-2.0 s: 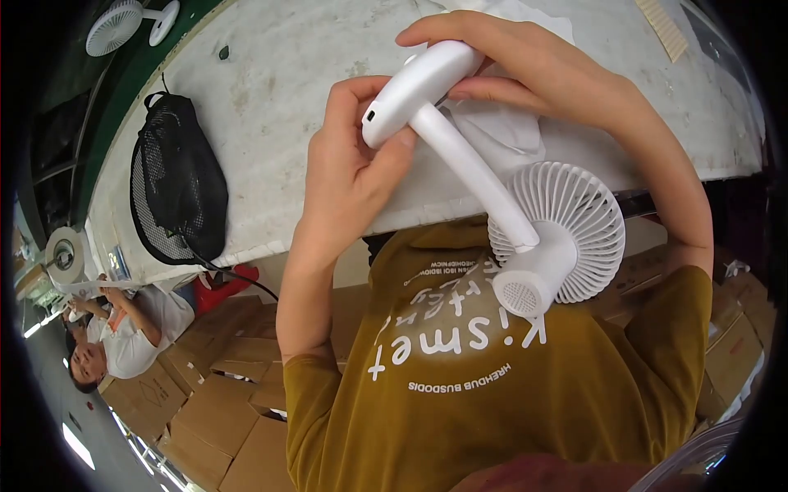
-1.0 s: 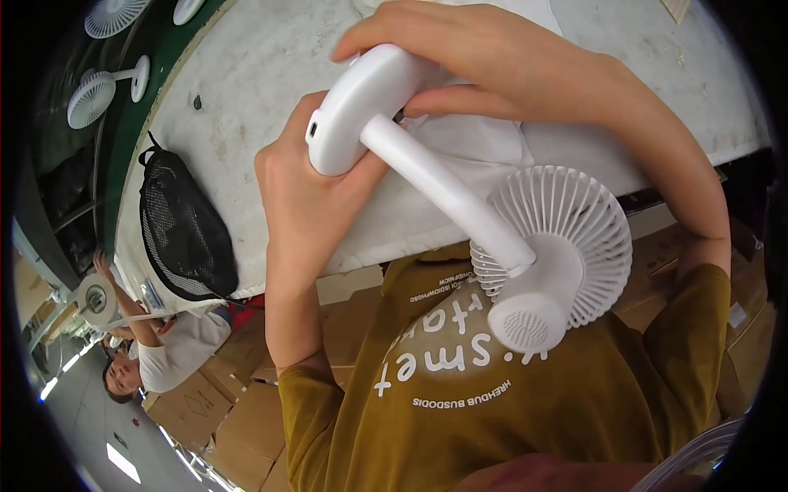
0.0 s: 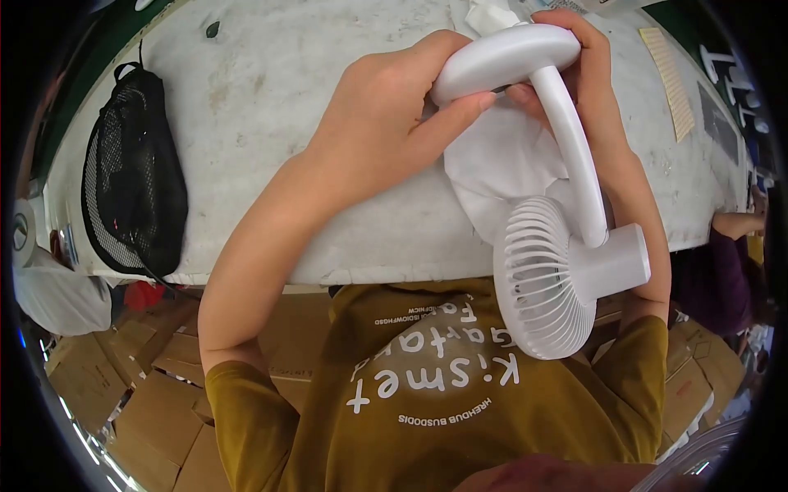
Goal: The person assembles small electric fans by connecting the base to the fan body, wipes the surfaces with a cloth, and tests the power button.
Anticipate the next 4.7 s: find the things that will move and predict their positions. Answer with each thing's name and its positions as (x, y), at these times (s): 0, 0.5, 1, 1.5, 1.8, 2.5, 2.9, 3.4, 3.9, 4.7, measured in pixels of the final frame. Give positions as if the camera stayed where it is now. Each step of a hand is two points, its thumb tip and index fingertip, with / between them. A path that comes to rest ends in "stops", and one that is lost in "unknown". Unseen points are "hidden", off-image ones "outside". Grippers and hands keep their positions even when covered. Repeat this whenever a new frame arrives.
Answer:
white desk fan: (569, 166) (560, 154) (571, 175) (451, 190) (442, 228) (442, 252) (436, 225) (431, 206) (447, 220) (461, 185)
left hand: (478, 111)/(474, 74) (473, 84)/(454, 47) (480, 75)/(449, 20) (373, 105)/(329, 61) (284, 172)/(239, 142) (407, 126)/(377, 68) (401, 116)/(358, 81) (390, 112)/(342, 61) (390, 122)/(369, 80) (393, 113)/(380, 77)
right hand: (513, 95)/(532, 19) (506, 84)/(530, 5) (531, 79)/outside (448, 103)/outside (407, 158)/(354, 47) (466, 121)/(427, 42) (445, 110)/(405, 43) (439, 111)/(425, 37) (441, 120)/(407, 61) (466, 91)/(433, 17)

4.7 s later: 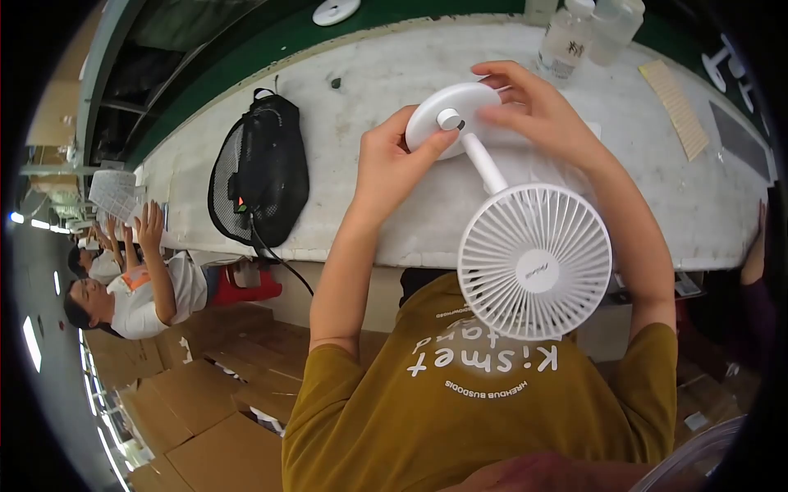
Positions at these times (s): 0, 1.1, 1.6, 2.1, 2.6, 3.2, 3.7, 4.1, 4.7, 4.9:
white desk fan: (495, 187) (487, 160) (474, 138) (537, 226) (552, 204) (515, 145) (478, 117) (433, 83) (437, 84) (421, 99)
left hand: (450, 138)/(443, 118) (440, 243)/(401, 164) (386, 194)/(424, 137) (470, 262)/(373, 150) (491, 259)/(388, 151) (481, 241)/(463, 258) (407, 231)/(429, 126) (443, 183)/(404, 121) (355, 159)/(451, 133) (391, 169)/(458, 138)
right hand: (490, 122)/(470, 80) (586, 242)/(573, 183) (553, 204)/(539, 210) (662, 173)/(655, 113) (651, 138)/(650, 105) (537, 91)/(532, 42) (531, 50)/outside (453, 65)/(442, 64) (457, 9)/outside (436, 23)/outside

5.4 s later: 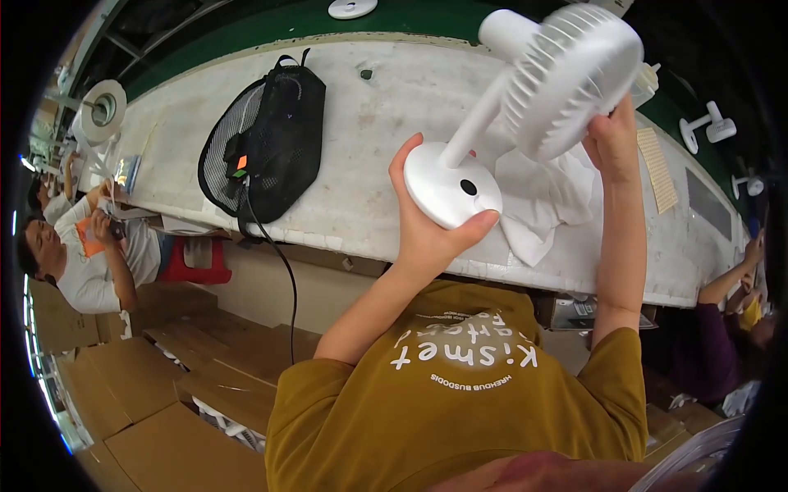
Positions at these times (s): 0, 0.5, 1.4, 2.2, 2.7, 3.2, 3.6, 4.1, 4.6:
white desk fan: (499, 111) (530, 161) (483, 151) (421, 200) (515, 196) (486, 127) outside outside outside
left hand: (490, 216)/(420, 137) (480, 196)/(426, 198) (442, 234)/(428, 163) (226, 222)/(279, 87) (475, 350)/(482, 354) (465, 213)/(485, 216) (409, 163)/(398, 134) (395, 172)/(398, 158) (411, 163)/(416, 152)
right hand: (579, 117)/(568, 58) (598, 123)/(587, 69) (573, 148)/(585, 84) (547, 198)/(549, 141) (566, 147)/(624, 105) (576, 61)/outside outside outside (716, 123)/(722, 99)

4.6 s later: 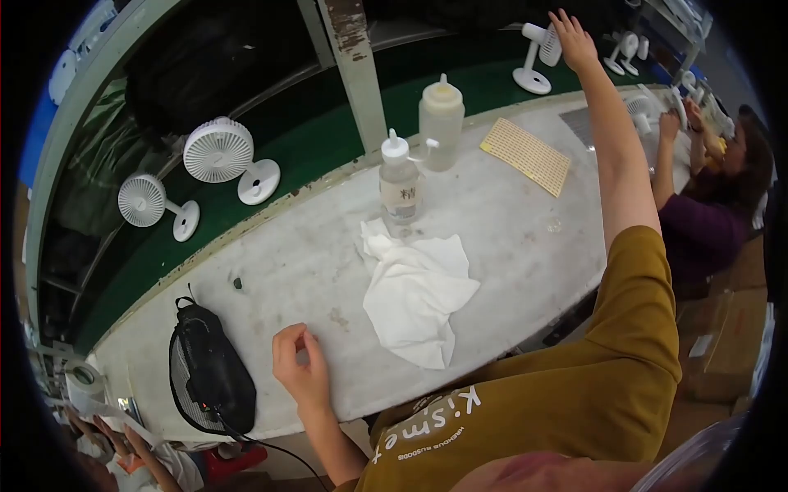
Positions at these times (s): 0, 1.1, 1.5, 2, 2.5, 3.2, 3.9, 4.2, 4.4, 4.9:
white desk fan: (538, 53) (456, 308) (428, 326) (430, 317) (463, 362) (455, 338) (417, 338) (416, 336) (413, 333) (410, 340)
left hand: (311, 339)/(308, 331) (357, 368)/(344, 301) (327, 370)/(355, 336) (305, 340)/(375, 321) (340, 410)/(303, 347) (392, 411)/(350, 377) (321, 454)/(285, 376) (311, 411)/(269, 355) (296, 373)/(303, 320) (426, 387)/(340, 367)
right hand: (562, 36)/(549, 9) (553, 348)/(557, 253) (514, 347)/(501, 275) (521, 329)/(517, 285) (540, 269)/(536, 185) (529, 285)/(527, 184) (479, 267)/(464, 183) (472, 266)/(454, 187) (459, 266)/(433, 188) (422, 272)/(384, 201)

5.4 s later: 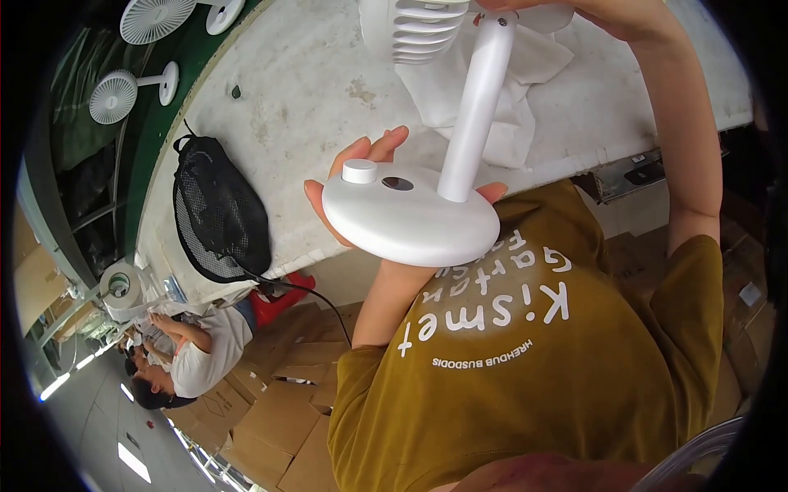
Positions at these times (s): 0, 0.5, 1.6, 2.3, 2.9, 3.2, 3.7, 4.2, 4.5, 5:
white desk fan: (478, 98) (464, 83) (593, 147) (562, 186) (488, 158) (486, 144) (487, 122) (475, 134) (461, 133) (458, 135)
left hand: (497, 194)/(358, 144) (463, 200)/(337, 133) (476, 192)/(397, 117) (418, 125)/(363, 47) (439, 124)/(405, 55) (461, 71)/(392, 4) (465, 55)/(405, 34) (447, 53)/(376, 11) (448, 57)/(375, 9) (443, 59)/(385, 45)
right hand: (495, 1)/outside (516, 36)/outside (490, 164)/(430, 98) (491, 109)/(429, 44) (474, 54)/(437, 1) (484, 37)/outside (489, 31)/outside (492, 43)/outside (477, 46)/outside (467, 42)/outside

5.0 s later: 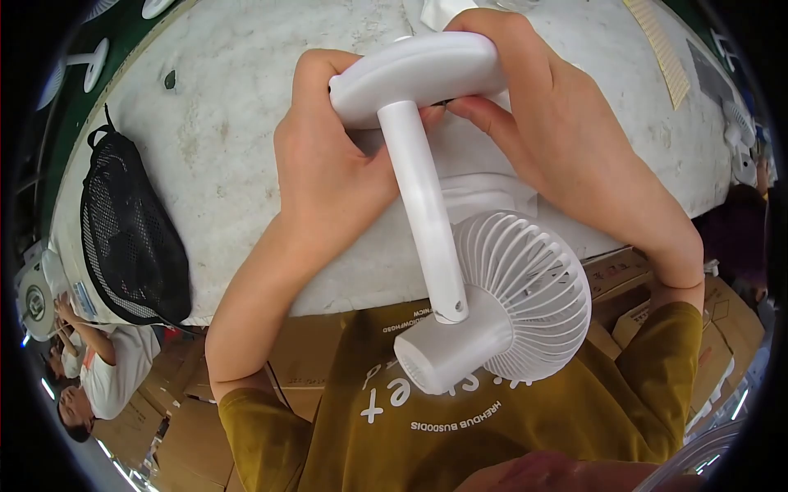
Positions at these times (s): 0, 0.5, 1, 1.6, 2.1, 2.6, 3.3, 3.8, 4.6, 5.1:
white desk fan: (433, 221) (448, 217) (455, 213) (435, 209) (412, 226) (410, 231) (415, 236) (429, 215) (382, 194) (441, 140)
white wiping cloth: (474, 160) (474, 160) (474, 160) (474, 160) (474, 160) (474, 160) (474, 160) (474, 160) (356, 49) (385, 29)
left hand: (437, 117)/(370, 78) (439, 111)/(381, 56) (434, 108)/(373, 70) (391, 119)/(372, 47) (376, 123)/(357, 53) (369, 121)/(356, 78) (371, 128)/(365, 83) (384, 112)/(365, 66) (309, 45)/(313, 41) (278, 30)/(311, 49)
right hand: (473, 106)/(458, 35) (495, 108)/(477, 25) (468, 113)/(436, 24) (460, 116)/(469, 23) (433, 111)/(365, 35) (436, 117)/(399, 10) (442, 113)/(395, 57) (436, 113)/(389, 35) (391, 83)/(353, 79) outside

